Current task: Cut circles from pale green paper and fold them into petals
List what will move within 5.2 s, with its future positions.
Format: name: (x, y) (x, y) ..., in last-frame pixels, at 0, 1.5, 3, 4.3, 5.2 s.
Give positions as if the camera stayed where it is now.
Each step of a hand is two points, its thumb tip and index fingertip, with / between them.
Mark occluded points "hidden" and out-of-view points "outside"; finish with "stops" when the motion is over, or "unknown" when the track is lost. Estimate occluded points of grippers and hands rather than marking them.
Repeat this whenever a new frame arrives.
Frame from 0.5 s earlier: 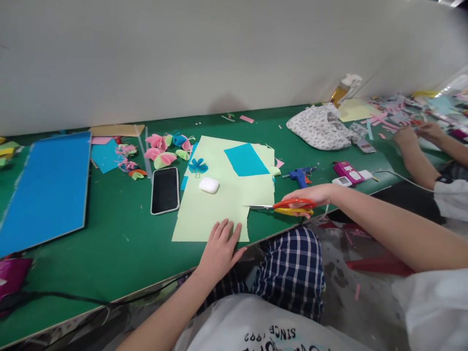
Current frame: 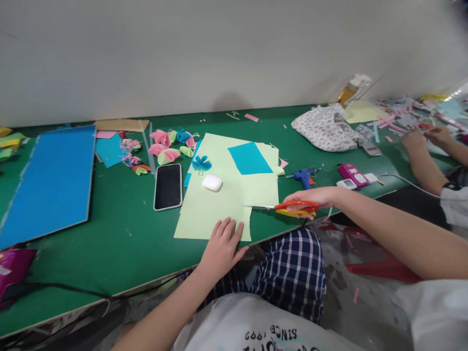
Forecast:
red and yellow handled scissors: (285, 208) (249, 151) stops
small pale green paper piece: (262, 190) (262, 190) (261, 189) (262, 191) (333, 204)
left hand: (246, 245)/(243, 225) (241, 194)/(241, 186) (242, 185)/(243, 176) (240, 185)/(239, 175) (290, 219)/(279, 197)
right hand: (284, 212)/(294, 214) (253, 172)/(252, 166) (266, 183)/(268, 179) (272, 188)/(274, 194) (345, 204)/(341, 218)

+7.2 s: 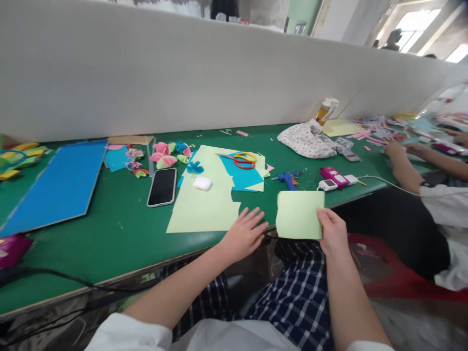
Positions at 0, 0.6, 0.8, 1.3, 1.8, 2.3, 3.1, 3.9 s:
red and yellow handled scissors: (239, 159) (239, 159) (239, 159) (240, 161) (253, 149) (235, 169) (233, 174) (234, 175)
small pale green paper piece: (300, 214) (256, 190) (245, 182) (210, 162) (205, 156) (196, 150) (201, 157) (202, 157)
left hand: (261, 237)/(265, 226) (241, 199)/(240, 195) (230, 171)/(234, 178) (206, 156)/(204, 154) (198, 148)/(199, 151) (189, 143)/(190, 146) (194, 148)/(194, 150) (196, 148)/(196, 150)
right hand: (317, 210)/(313, 214) (267, 179)/(266, 187) (255, 172)/(256, 181) (240, 158)/(242, 155) (244, 156)/(248, 149) (224, 176)/(227, 169) (222, 178)/(225, 175) (222, 174)/(226, 178)

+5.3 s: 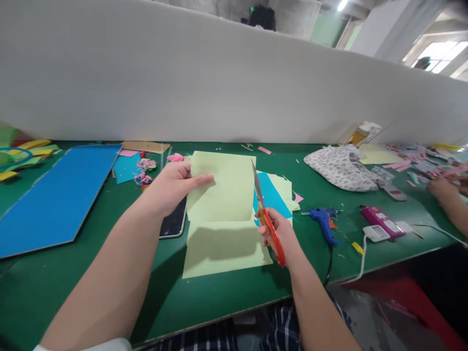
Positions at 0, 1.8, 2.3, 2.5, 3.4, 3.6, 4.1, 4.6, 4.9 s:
red and yellow handled scissors: (264, 214) (265, 212) (264, 213) (264, 213) (260, 217) (262, 220) (281, 225) (310, 196) (312, 197)
small pale green paper piece: (222, 187) (229, 188) (228, 189) (225, 188) (212, 192) (211, 195) (217, 222) (259, 202) (260, 187)
left hand: (216, 176)/(213, 178) (224, 173)/(220, 168) (225, 176)/(221, 171) (224, 176)/(219, 173) (212, 180)/(208, 180) (212, 183)/(211, 182) (225, 210)/(222, 210) (234, 195)/(245, 193) (265, 201)/(259, 195)
right hand: (249, 224)/(254, 220) (262, 225)/(252, 215) (265, 228)/(252, 217) (262, 226)/(251, 218) (252, 230)/(253, 226) (251, 242)/(257, 230) (269, 241)/(273, 235) (281, 199)/(294, 199) (286, 193)/(295, 197)

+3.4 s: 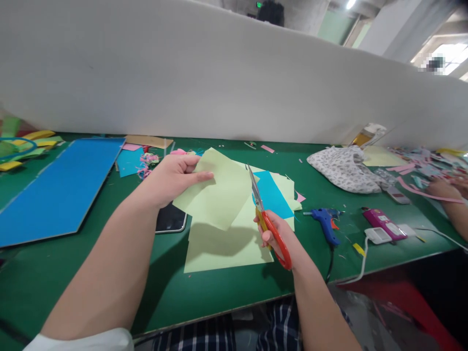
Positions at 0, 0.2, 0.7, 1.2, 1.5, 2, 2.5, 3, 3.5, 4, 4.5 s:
red and yellow handled scissors: (263, 214) (265, 217) (284, 223) (315, 195) (317, 196) (274, 212) (274, 216) (283, 212) (284, 214) stops
small pale green paper piece: (216, 188) (216, 191) (220, 218) (263, 200) (264, 185) (220, 155) (226, 148) (242, 164) (251, 173) (252, 174) (248, 167)
left hand: (217, 176)/(213, 175) (217, 178)/(215, 178) (229, 207)/(225, 207) (240, 191)/(249, 190) (269, 198)/(263, 192) (236, 166)/(223, 153) (237, 164)/(219, 148) (251, 177)/(239, 162) (257, 188)/(250, 179) (258, 189)/(251, 178) (254, 181)/(248, 167)
right hand: (255, 227)/(255, 223) (254, 239)/(259, 228) (271, 239)/(275, 233) (285, 197)/(297, 198) (290, 192)/(299, 196) (253, 222)/(262, 214) (259, 223)/(268, 212) (273, 224)/(273, 196) (286, 229)/(270, 198) (289, 227)/(271, 201) (288, 227)/(272, 204)

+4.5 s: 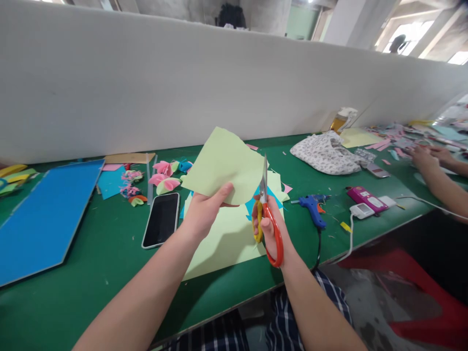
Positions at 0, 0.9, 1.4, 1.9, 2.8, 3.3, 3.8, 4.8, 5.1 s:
red and yellow handled scissors: (265, 207) (260, 211) stops
small pale green paper piece: (224, 169) (211, 164) (199, 165) (213, 177) (212, 179) (210, 178) (208, 168) (222, 181) (218, 178)
left hand: (231, 181)/(225, 169) (214, 178)/(212, 172) (203, 179)/(205, 171) (214, 190)/(213, 178) (214, 192)/(215, 185) (211, 189)/(214, 180) (200, 171)/(201, 169) (216, 185)/(217, 182) (210, 178)/(211, 171)
right hand: (263, 218)/(253, 199) (255, 230)/(250, 205) (252, 239)/(247, 210) (267, 242)/(248, 204) (264, 237)/(249, 208) (252, 233)/(249, 211) (242, 230)/(246, 212) (261, 231)/(251, 207) (249, 228)/(248, 210)

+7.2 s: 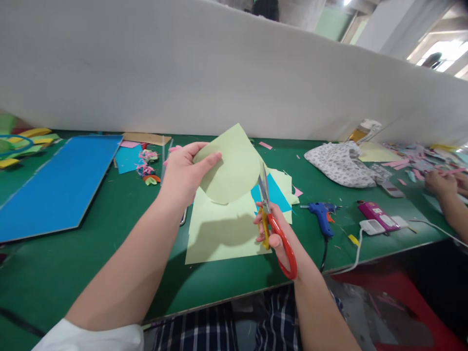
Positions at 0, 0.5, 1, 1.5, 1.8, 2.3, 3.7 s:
red and yellow handled scissors: (269, 214) (278, 209) (278, 210) (279, 209) (278, 212) (275, 215) (274, 282)
small pale green paper piece: (229, 166) (247, 173) (247, 172) (245, 172) (241, 170) (232, 171) (233, 220)
left hand: (224, 154)/(219, 150) (245, 169)/(239, 164) (244, 169)/(238, 164) (242, 169)/(237, 165) (238, 168)/(234, 162) (230, 167)/(227, 156) (240, 238)/(217, 224)
right hand: (276, 241)/(256, 204) (285, 226)/(265, 202) (284, 225)/(266, 202) (280, 222)/(265, 206) (279, 225)/(265, 208) (265, 233)/(263, 211) outside/(258, 257)

